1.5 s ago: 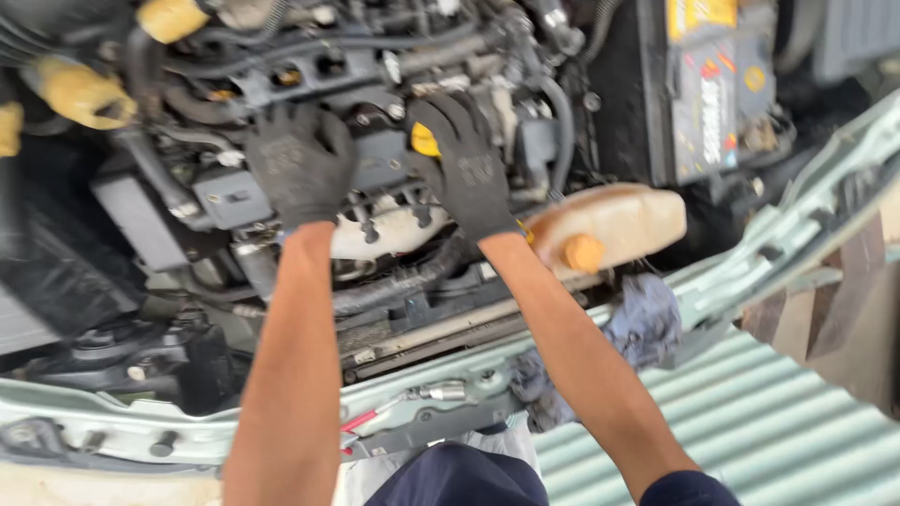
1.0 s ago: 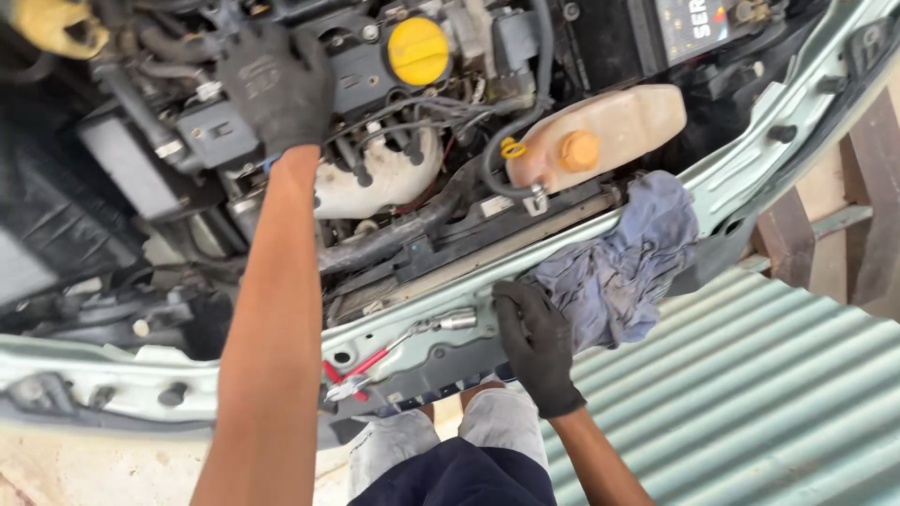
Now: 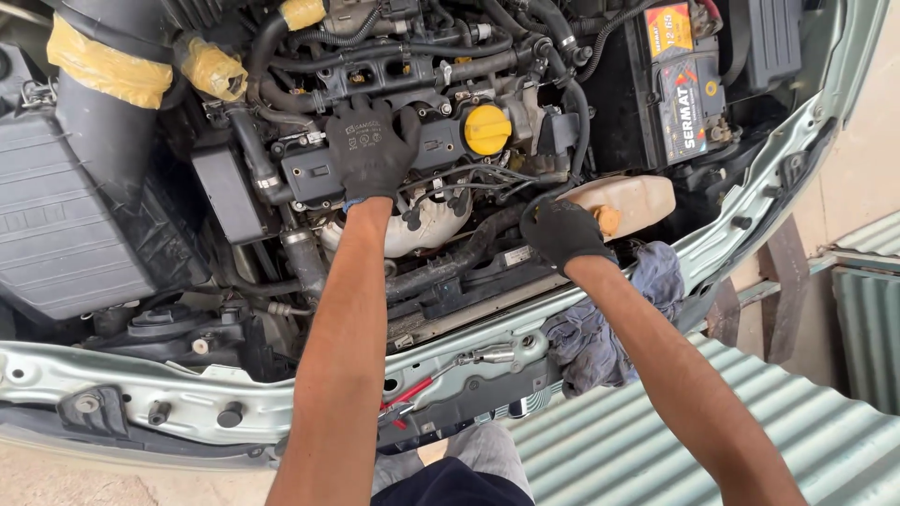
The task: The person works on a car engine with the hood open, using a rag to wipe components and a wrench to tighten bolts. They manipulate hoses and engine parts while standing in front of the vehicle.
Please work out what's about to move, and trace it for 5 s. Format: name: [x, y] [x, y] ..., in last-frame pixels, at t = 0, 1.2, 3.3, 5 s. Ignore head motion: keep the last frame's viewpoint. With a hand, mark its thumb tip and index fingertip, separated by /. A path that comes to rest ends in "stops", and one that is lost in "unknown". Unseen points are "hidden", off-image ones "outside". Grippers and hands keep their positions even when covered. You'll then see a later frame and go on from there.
left hand: [410, 109]/[382, 124] [407, 114]/[384, 126] [387, 182]/[373, 191] [396, 115]/[382, 126]
right hand: [531, 212]/[546, 218] [686, 240]/[713, 231] [635, 307]/[662, 292] unknown

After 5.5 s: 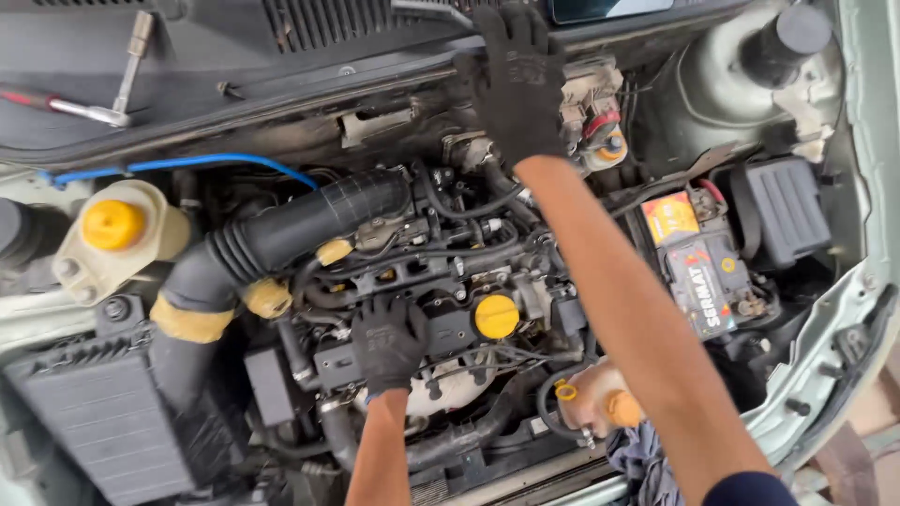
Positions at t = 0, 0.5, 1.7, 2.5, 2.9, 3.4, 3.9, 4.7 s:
black wire brush: [447, 13] [549, 73] [508, 279] [518, 309] [520, 309] [515, 293] [521, 313] [511, 289]
right hand: [468, 51]/[483, 8] [540, 106]/[552, 84] [516, 321]/[513, 281] [529, 359]/[523, 319] [530, 353]/[522, 315] [523, 342]/[520, 303] [530, 357]/[523, 317] [515, 320]/[514, 304]

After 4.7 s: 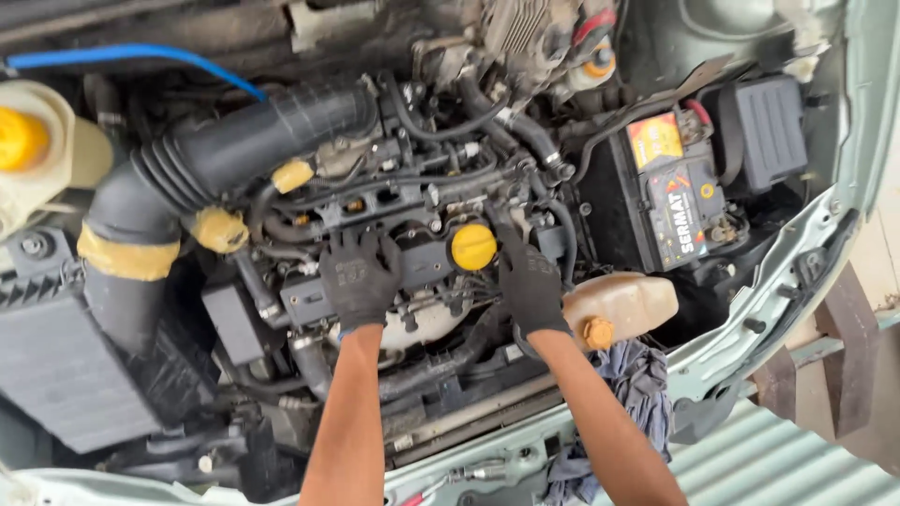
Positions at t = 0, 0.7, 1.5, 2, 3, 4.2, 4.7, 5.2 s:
black wire brush: [495, 225] [502, 244] [502, 241] [499, 223] [522, 338] [617, 288] [558, 234] [503, 191]
right hand: [500, 257]/[499, 241] [508, 281]/[504, 245] [501, 279]/[498, 248] [502, 269]/[500, 243] [532, 367]/[514, 369] [649, 328]/[645, 301] [595, 218]/[595, 216] [496, 205]/[507, 200]

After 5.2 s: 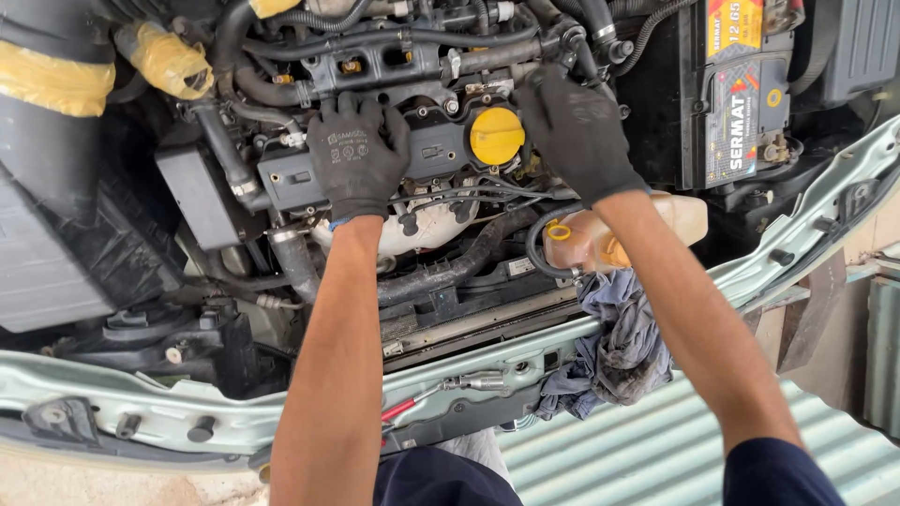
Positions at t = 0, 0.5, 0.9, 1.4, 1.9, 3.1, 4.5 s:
black wire brush: [541, 73] [574, 57] [579, 67] hidden hidden [676, 292] [649, 296]
left hand: [397, 112]/[379, 117] [394, 109]/[383, 119] [396, 107]/[382, 102] [388, 111]/[375, 105] [392, 106]/[385, 102] [397, 112]/[384, 121] [402, 122]/[380, 137]
right hand: [530, 91]/[544, 86] [545, 87]/[556, 73] [549, 92]/[550, 93] [536, 98]/[547, 86] [555, 112]/[567, 105] [653, 329]/[642, 335] [643, 328]/[631, 342]

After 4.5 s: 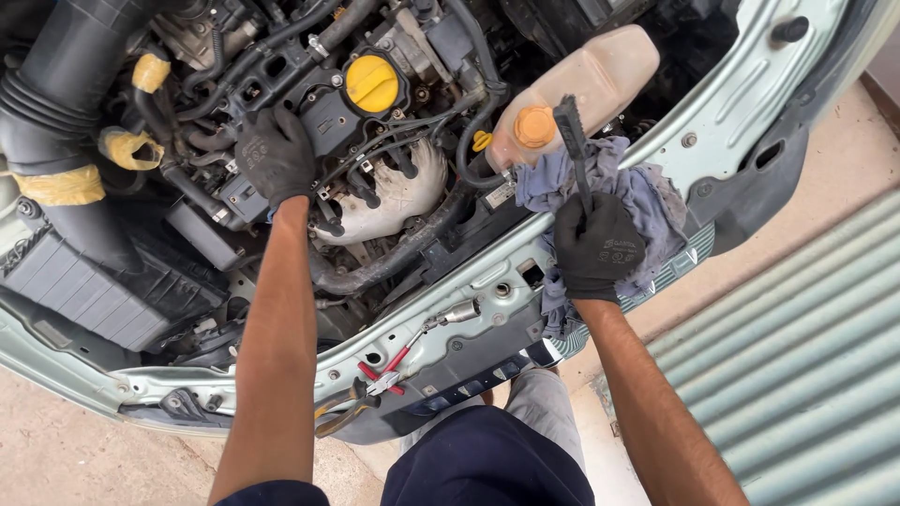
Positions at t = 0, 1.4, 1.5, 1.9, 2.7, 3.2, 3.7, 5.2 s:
black wire brush: [577, 152] [588, 144] [591, 149] [598, 133] [660, 99] [662, 98] [671, 106] [663, 98]
left hand: [280, 106]/[283, 128] [159, 352]/[175, 354] [157, 343]/[182, 366] [162, 331]/[211, 345] [189, 320]/[224, 342] [197, 320]/[221, 347] [192, 323]/[215, 351] [197, 321]/[223, 345]
right hand: [584, 190]/[585, 213] [579, 191]/[593, 194] [582, 188]/[595, 192] [584, 171]/[608, 170] [635, 140]/[641, 160] stops

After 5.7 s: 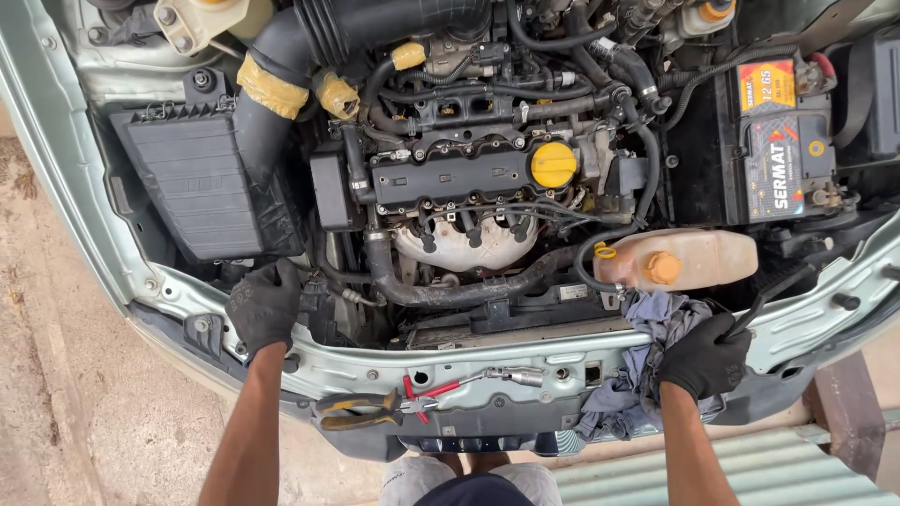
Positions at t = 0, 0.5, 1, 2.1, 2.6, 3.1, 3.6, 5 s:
black wire brush: [766, 295] [765, 293] [768, 291] hidden hidden hidden [762, 276] [758, 274]
left hand: [281, 262]/[285, 302] [276, 259]/[284, 290] [276, 257]/[281, 286] [267, 250]/[273, 284] [273, 249]/[277, 283] [293, 249]/[290, 274] [405, 227]/[385, 207] [401, 223]/[394, 207]
right hand: [734, 320]/[719, 334] [732, 314]/[723, 325] [735, 314]/[725, 325] [755, 289]/[741, 306] unknown

